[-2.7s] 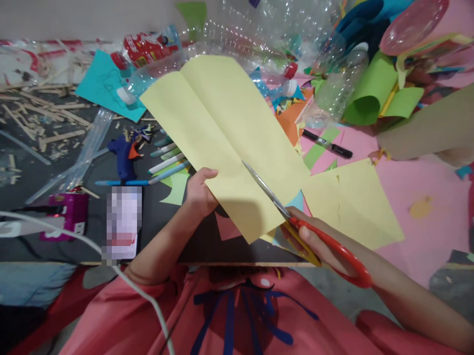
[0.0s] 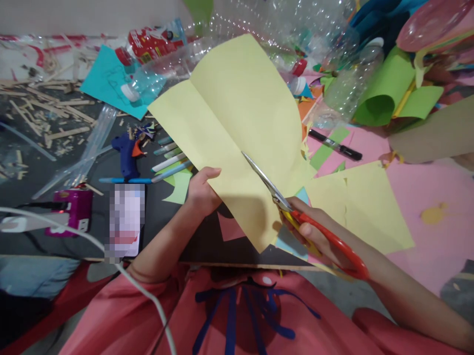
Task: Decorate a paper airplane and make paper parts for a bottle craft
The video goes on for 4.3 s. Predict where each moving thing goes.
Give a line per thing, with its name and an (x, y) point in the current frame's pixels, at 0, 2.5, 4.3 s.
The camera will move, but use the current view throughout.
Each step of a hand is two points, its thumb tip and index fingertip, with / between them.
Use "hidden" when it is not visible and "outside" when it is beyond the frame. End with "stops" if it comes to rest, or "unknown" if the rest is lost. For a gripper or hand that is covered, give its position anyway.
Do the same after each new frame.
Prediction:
large yellow paper sheet: (234, 138) (251, 141) (263, 156)
left hand: (218, 170)/(231, 155) (219, 170)/(233, 157) (225, 177)/(244, 164)
right hand: (299, 226)/(272, 210) (285, 221)/(271, 216) (290, 212)/(282, 222)

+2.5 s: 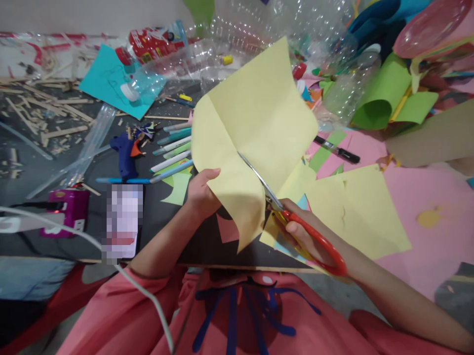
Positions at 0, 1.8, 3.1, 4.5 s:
large yellow paper sheet: (250, 143) (262, 158) (264, 165) (269, 177)
left hand: (218, 171)/(233, 159) (224, 178)/(243, 166) (221, 175)/(239, 161) (224, 170)/(240, 165)
right hand: (284, 223)/(270, 218) (289, 214)/(281, 224) unknown

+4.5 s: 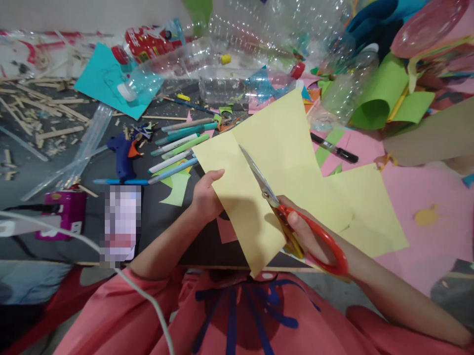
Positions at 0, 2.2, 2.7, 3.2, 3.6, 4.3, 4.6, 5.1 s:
scissors with red and yellow handles: (281, 210) (278, 206) (274, 205) (277, 201) (291, 195) (340, 176) (342, 164) (350, 178)
large yellow paper sheet: (268, 177) hidden hidden (291, 185) stops
narrow yellow paper strip: hidden hidden hidden (239, 205) (241, 217) stops
right hand: (284, 211)/(264, 216) (276, 210)/(262, 216) (271, 211)/(259, 210) (277, 203)/(265, 209) (303, 182)/(263, 189) (319, 176)/(315, 166) (333, 170)/(324, 154) (345, 187)/(340, 172)

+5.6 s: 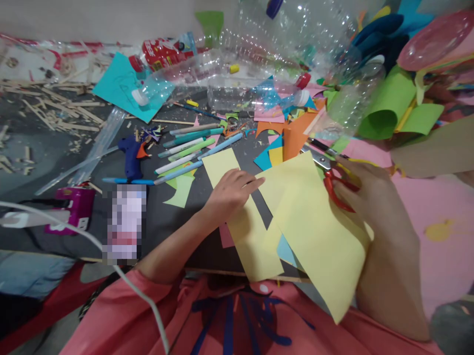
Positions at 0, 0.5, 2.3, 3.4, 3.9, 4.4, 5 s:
large yellow paper sheet: (315, 227) (303, 220) (305, 170) (288, 187) (301, 185) (300, 185) (284, 182)
small clear bottle with white cap: (254, 98) (254, 98) (254, 98) (266, 170) (258, 167) (258, 147) (266, 157)
left hand: (248, 187)/(263, 181) (256, 192)/(262, 174) (232, 169)/(219, 141) (231, 168)/(236, 153) (229, 172)/(237, 153) (231, 171)/(232, 153) (217, 158)/(216, 145)
right hand: (334, 179)/(328, 161) (321, 176)/(320, 161) (325, 91)/(310, 103) (283, 164)/(255, 162) (264, 183)/(255, 157) (251, 172)/(258, 135) (264, 188)/(271, 151)

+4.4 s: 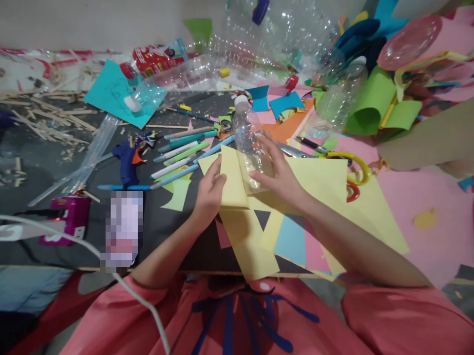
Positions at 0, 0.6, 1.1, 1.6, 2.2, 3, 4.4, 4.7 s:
large yellow paper sheet: (293, 182) (277, 181) (283, 183) (273, 182) (276, 184) (280, 171) (286, 170) (286, 170)
small clear bottle with white cap: (250, 148) (258, 157) (243, 162) (237, 167) (239, 162) (241, 158) (245, 155) (245, 153)
left hand: (226, 173)/(226, 155) (211, 161)/(210, 148) (234, 170)/(234, 164) (247, 186)/(245, 159) (234, 179)/(241, 156) (246, 187)/(242, 162) (238, 181)/(243, 153) (239, 180)/(240, 150)
right hand: (245, 172)/(250, 136) (258, 188)/(262, 152) (252, 191)/(251, 162) (279, 160)/(272, 158) (289, 164)/(294, 160) (303, 141)/(299, 149) (250, 183)/(251, 152) (250, 180)/(250, 148)

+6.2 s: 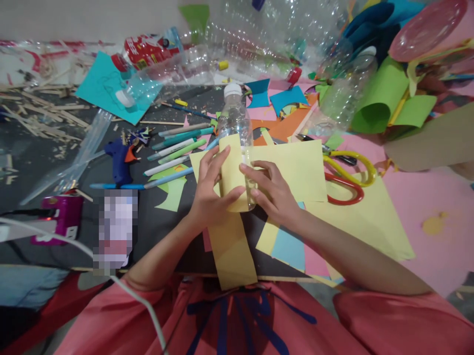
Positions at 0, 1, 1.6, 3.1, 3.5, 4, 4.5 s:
large yellow paper sheet: (274, 172) (266, 168) (263, 168) (246, 171) (241, 171) (239, 176) (237, 174)
left hand: (244, 193)/(229, 150) (235, 174)/(236, 157) (235, 172)/(235, 154) (234, 171)/(236, 156) (236, 175)/(235, 156) (238, 176)/(234, 155) (230, 173)/(236, 156)
right hand: (249, 190)/(235, 168) (243, 201)/(239, 165) (239, 202)/(238, 158) (255, 184)/(247, 164) (251, 185)/(250, 164) (240, 199)/(245, 160) (250, 192)/(244, 160)

